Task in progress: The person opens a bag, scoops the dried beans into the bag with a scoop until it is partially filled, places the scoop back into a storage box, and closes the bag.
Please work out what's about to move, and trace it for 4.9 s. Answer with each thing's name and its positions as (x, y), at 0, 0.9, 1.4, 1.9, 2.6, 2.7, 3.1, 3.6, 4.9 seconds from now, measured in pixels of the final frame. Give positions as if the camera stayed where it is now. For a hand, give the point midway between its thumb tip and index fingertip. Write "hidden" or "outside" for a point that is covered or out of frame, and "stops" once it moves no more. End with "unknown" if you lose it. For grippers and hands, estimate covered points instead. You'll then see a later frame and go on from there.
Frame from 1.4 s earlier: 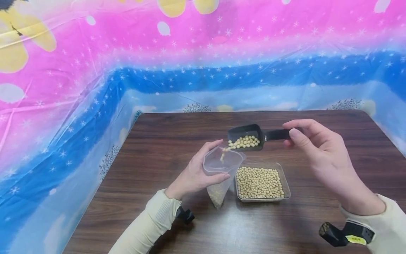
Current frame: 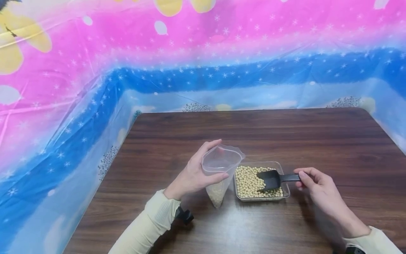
black plastic scoop: (275, 179) (288, 157) (278, 130) (257, 126) (250, 132) (248, 137) (281, 160) (280, 175) (291, 146)
right hand: (288, 169) (305, 155) (304, 128) (283, 119) (272, 122) (270, 126) (284, 146) (285, 160) (309, 141)

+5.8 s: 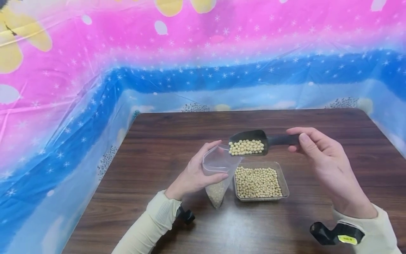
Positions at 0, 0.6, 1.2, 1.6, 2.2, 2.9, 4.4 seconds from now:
black plastic scoop: (259, 142) (250, 151) (284, 152) (279, 175) (271, 176) (274, 171) (251, 145)
right hand: (285, 134) (275, 142) (294, 139) (274, 159) (283, 168) (287, 161) (279, 139)

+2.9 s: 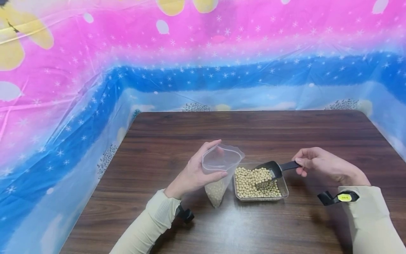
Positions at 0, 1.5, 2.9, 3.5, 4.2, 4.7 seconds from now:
black plastic scoop: (274, 171) (251, 145) (281, 176) (268, 176) (274, 167) (284, 145)
right hand: (287, 162) (279, 139) (281, 163) (278, 166) (286, 155) (298, 141)

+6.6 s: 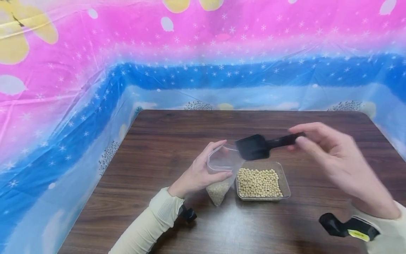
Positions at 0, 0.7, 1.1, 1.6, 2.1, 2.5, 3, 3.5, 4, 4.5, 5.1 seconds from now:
black plastic scoop: (263, 145) (287, 175) (281, 179) (273, 182) (272, 182) (279, 174) (288, 155) (269, 140) (259, 139) (258, 141) (282, 150)
right hand: (291, 134) (289, 163) (286, 165) (288, 170) (288, 172) (296, 167) (309, 152) (296, 137) (287, 130) (284, 132) (299, 141)

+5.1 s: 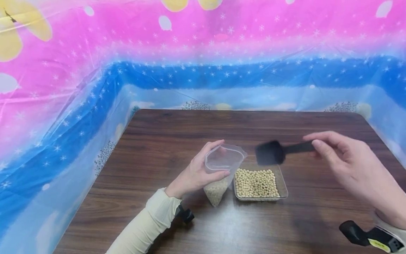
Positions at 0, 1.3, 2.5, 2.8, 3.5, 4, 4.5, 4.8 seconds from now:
black plastic scoop: (280, 151) (266, 182) (282, 164) (287, 149) (264, 138) (255, 143) (283, 157) (281, 178)
right hand: (297, 141) (280, 170) (298, 158) (306, 147) (292, 129) (282, 132) (297, 143) (282, 161)

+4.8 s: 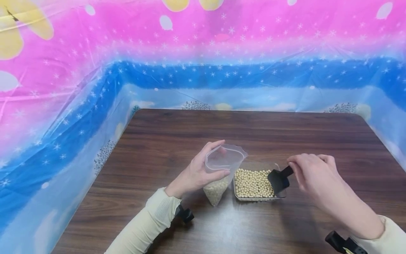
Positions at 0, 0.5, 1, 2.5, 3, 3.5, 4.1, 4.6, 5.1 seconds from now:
black plastic scoop: (281, 178) (274, 180) (262, 182) (274, 137) (262, 136) (263, 143) (274, 174) (265, 176) (260, 179)
right hand: (282, 161) (280, 164) (276, 172) (300, 135) (291, 125) (290, 132) (274, 160) (278, 164) (275, 169)

